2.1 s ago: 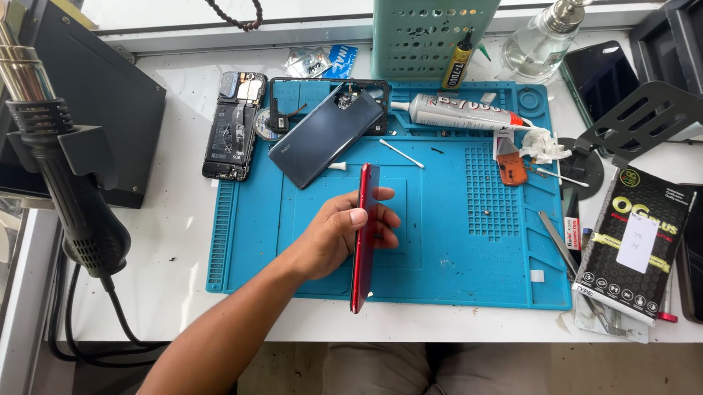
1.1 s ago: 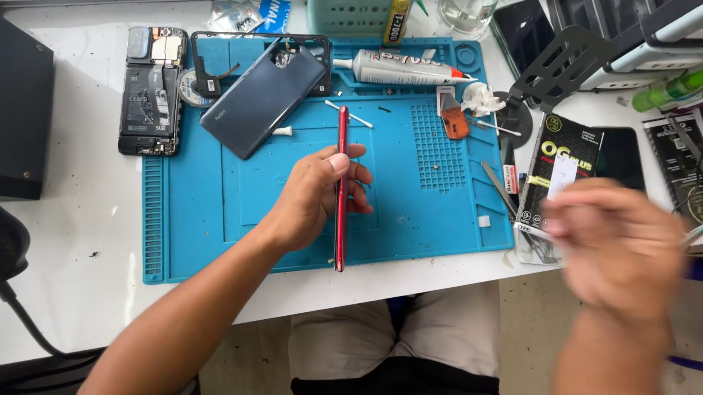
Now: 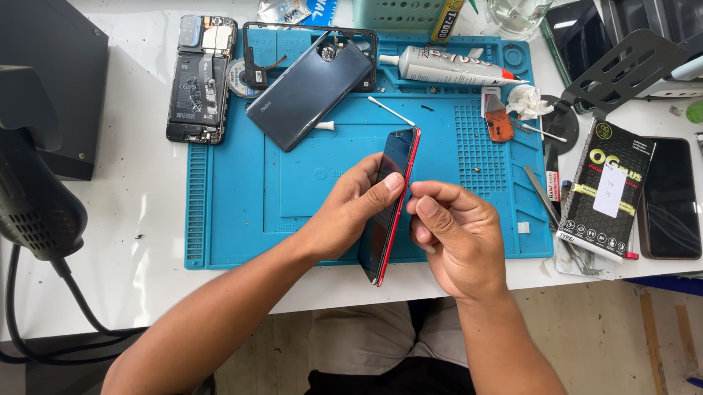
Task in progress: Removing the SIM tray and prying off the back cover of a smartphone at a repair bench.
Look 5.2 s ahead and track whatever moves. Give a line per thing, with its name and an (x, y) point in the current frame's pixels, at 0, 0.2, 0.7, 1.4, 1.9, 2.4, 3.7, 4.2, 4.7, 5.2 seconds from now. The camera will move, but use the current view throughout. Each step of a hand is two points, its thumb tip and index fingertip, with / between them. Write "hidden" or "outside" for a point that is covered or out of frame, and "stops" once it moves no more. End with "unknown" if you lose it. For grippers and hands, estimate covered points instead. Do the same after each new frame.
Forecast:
left hand: (401, 178)/(412, 179) (401, 176)/(414, 170) (402, 184)/(408, 160) (407, 191)/(402, 153) (407, 191)/(402, 152) (404, 213)/(397, 157) (403, 204)/(398, 153) (407, 202)/(398, 153) (414, 207)/(404, 157) (410, 198)/(407, 162)
right hand: (424, 203)/(415, 190) (424, 203)/(421, 187) (427, 203)/(423, 199) (426, 205)/(424, 203) (425, 203)/(423, 202) (428, 206)/(422, 202) (426, 205)/(425, 203) (428, 201)/(428, 197) (437, 191)/(443, 181) (420, 203)/(434, 175)

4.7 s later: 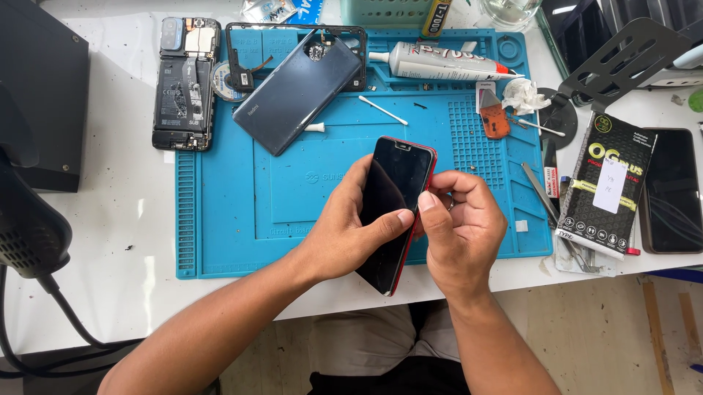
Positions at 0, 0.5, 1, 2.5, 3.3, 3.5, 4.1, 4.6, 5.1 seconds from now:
red smartphone with cracked screen: (395, 214) (387, 216) (389, 226) (386, 246) (393, 252) (391, 258) (397, 170) (363, 178) (378, 198)
left hand: (406, 212)/(395, 160) (402, 203)/(399, 165) (404, 211)/(409, 177) (395, 220)/(429, 211) (408, 228)/(430, 222) (413, 247)/(434, 207) (382, 176)/(399, 175) (371, 172)/(369, 184) (387, 198)/(387, 190)
right hand: (430, 194)/(436, 183) (413, 208)/(427, 178) (405, 225)/(438, 173) (397, 236)/(434, 170) (466, 195)/(442, 184) (454, 203)/(436, 188) (410, 229)/(453, 188) (361, 281)/(395, 228) (394, 271)/(387, 272)

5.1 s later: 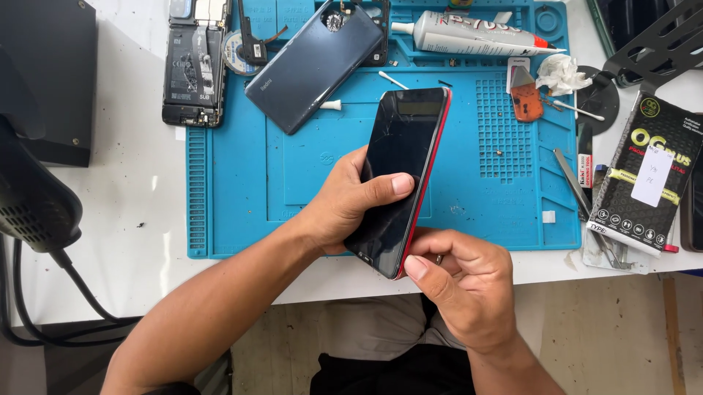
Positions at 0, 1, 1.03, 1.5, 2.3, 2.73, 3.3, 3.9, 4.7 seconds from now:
red smartphone with cracked screen: (399, 182) (410, 190) (410, 190) (412, 191) (408, 179) (405, 174) (393, 169) (390, 168) (388, 167)
orange-handled metal pry blade: (525, 97) (525, 97) (525, 97) (525, 97) (525, 97) (525, 97) (525, 97) (501, 150) (461, 238)
left hand: (409, 182)/(407, 173) (420, 200)/(411, 176) (420, 200)/(411, 176) (425, 203)/(414, 183) (423, 194)/(405, 170) (422, 188)/(403, 161) (418, 176)/(404, 151) (414, 174)/(403, 148) (411, 172)/(396, 157)
right hand: (412, 260)/(405, 260) (412, 261)/(414, 270) (412, 261)/(413, 270) (416, 262)/(420, 270) (420, 247)/(419, 258) (423, 240)/(422, 252) (507, 127)/(510, 105) (538, 85)/(534, 80) (475, 220)/(467, 217)

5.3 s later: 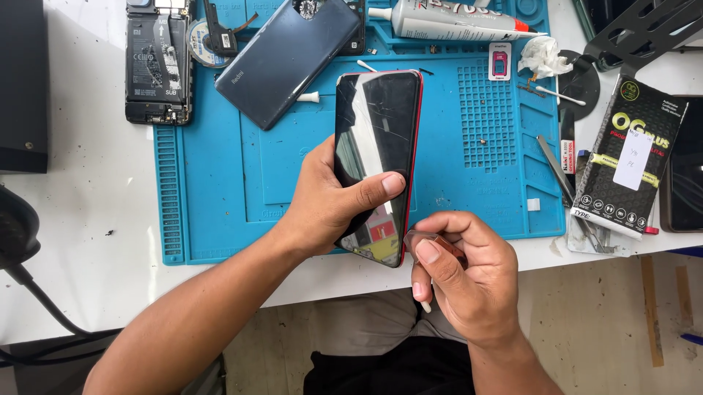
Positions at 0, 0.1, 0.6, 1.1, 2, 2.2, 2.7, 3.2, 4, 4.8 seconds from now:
red smartphone with cracked screen: (377, 167) (377, 168) (375, 165) (366, 159) (359, 150) stops
orange-handled metal pry blade: (439, 246) (441, 247) (443, 246) (443, 242) (439, 226) (439, 221) (431, 210) (435, 205) hidden (501, 99)
left hand: (399, 180)/(378, 165) (400, 179)/(377, 165) (399, 176)/(378, 159) (399, 175)/(375, 147) (384, 164)/(365, 137) (381, 164)/(361, 137) (380, 162)/(359, 134) (377, 164)/(360, 133) (376, 164)/(364, 136) (370, 165)/(363, 131)
right hand: (424, 246)/(421, 233) (426, 246)/(422, 233) (424, 239)/(423, 229) (422, 233)/(424, 223) (425, 212)/(430, 201) (424, 208)/(428, 196) (427, 211)/(425, 184) (431, 207)/(427, 185) (466, 179)/(460, 162) (425, 196)/(418, 179)

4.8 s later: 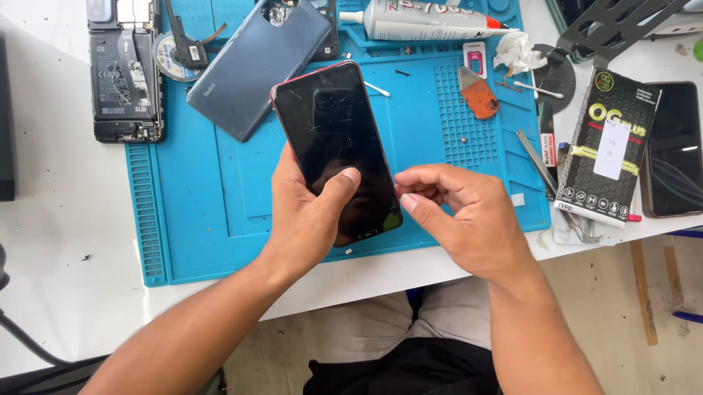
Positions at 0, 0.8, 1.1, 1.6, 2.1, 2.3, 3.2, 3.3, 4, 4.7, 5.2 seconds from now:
red smartphone with cracked screen: (337, 154) (350, 167) (349, 169) (355, 172) (357, 174) (356, 174) (356, 173) (354, 173) (344, 165) (341, 164) (328, 154)
SIM card tray: hidden hidden hidden (399, 221) (404, 222) (405, 223) (409, 222) (410, 221) (420, 110) (407, 90) (409, 92)
left hand: (348, 172)/(339, 138) (362, 183)/(353, 150) (357, 182)/(351, 157) (360, 183)/(355, 159) (361, 184)/(354, 164) (362, 183)/(354, 162) (361, 184)/(354, 160) (359, 183)/(356, 156) (354, 177)/(346, 142) (352, 176)/(345, 139) (337, 153)/(333, 140)
right hand: (407, 199)/(399, 182) (415, 212)/(409, 201) (402, 219)/(397, 202) (404, 220)/(398, 210) (413, 219)/(397, 210) (417, 218)/(397, 212) (426, 214)/(398, 210) (428, 213)/(402, 208) (438, 108)/(431, 106) (423, 93)/(420, 90) (392, 209)/(381, 202)

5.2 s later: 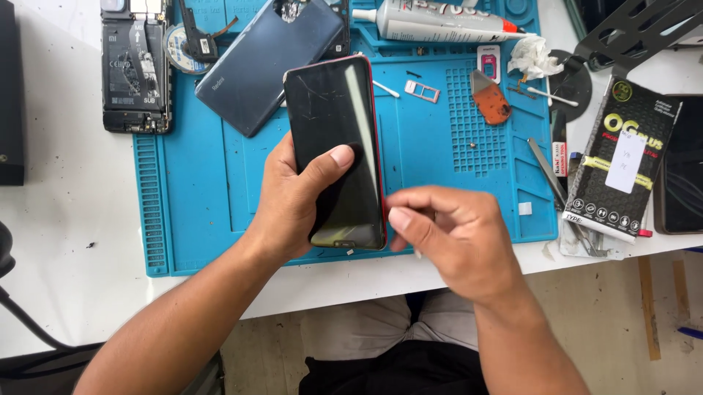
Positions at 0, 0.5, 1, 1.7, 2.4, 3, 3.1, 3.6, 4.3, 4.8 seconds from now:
red smartphone with cracked screen: (335, 154) (345, 165) (350, 170) (357, 176) (365, 179) (370, 186) (371, 187) (372, 188) (366, 187) (354, 182)
left hand: (345, 152)/(341, 139) (358, 164)/(354, 148) (365, 169)/(357, 155) (373, 178)/(358, 174) (380, 184)/(358, 183) (382, 193)/(372, 183) (384, 194)/(379, 182) (385, 195)/(376, 185) (383, 190)/(374, 177) (375, 187)/(362, 166)
right hand: (397, 212)/(387, 204) (389, 238)/(385, 238) (389, 235)/(388, 225) (397, 229)/(398, 212) (405, 213)/(404, 198) (413, 199)/(414, 183) (412, 197)/(418, 176) (414, 193)/(419, 172) (414, 192)/(425, 131) (548, 228)/(557, 187)

